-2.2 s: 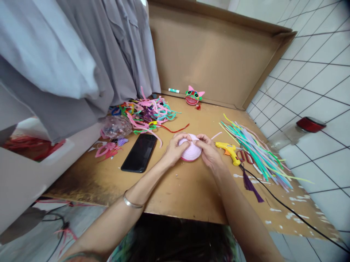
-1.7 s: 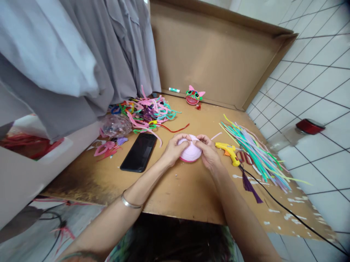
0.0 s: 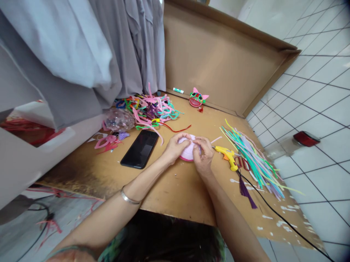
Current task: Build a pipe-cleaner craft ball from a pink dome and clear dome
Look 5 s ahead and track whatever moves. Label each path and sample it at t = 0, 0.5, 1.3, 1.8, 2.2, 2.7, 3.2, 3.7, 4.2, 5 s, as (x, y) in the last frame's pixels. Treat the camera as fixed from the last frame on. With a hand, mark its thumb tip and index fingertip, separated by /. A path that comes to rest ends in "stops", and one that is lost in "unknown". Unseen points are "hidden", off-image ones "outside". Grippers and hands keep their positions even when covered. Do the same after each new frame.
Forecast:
red-handled scissors: (242, 162) (242, 162) (242, 162) (242, 162) (242, 162) (242, 162) (242, 162) (242, 162) (242, 162) (254, 158)
right hand: (196, 147)/(191, 144) (194, 148)/(192, 142) (196, 146)/(192, 143) (194, 148)/(189, 144) (193, 148)/(189, 144) (195, 147)/(190, 144) (196, 147)/(191, 144) (197, 147)/(192, 144) (213, 150)/(210, 144) unknown

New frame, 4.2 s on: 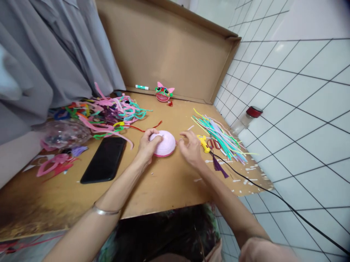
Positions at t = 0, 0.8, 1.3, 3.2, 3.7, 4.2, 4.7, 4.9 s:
red-handled scissors: (213, 143) (220, 137) (225, 133) (221, 132) (198, 144) (206, 170) (242, 161) (224, 158)
short green pipe-cleaner piece: hidden hidden (185, 141) (185, 141) (186, 141) (187, 166) hidden hidden

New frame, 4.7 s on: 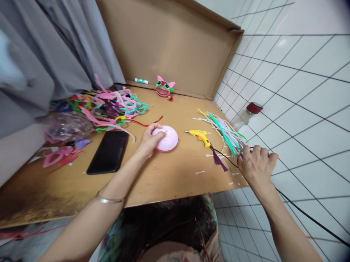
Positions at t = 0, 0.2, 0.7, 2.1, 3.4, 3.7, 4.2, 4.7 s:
red-handled scissors: (241, 155) (224, 152) (188, 141) (177, 136) (176, 135) stops
right hand: (242, 154)/(246, 150) (222, 150)/(226, 145) (186, 143)/(184, 136) (180, 139)/(175, 135) stops

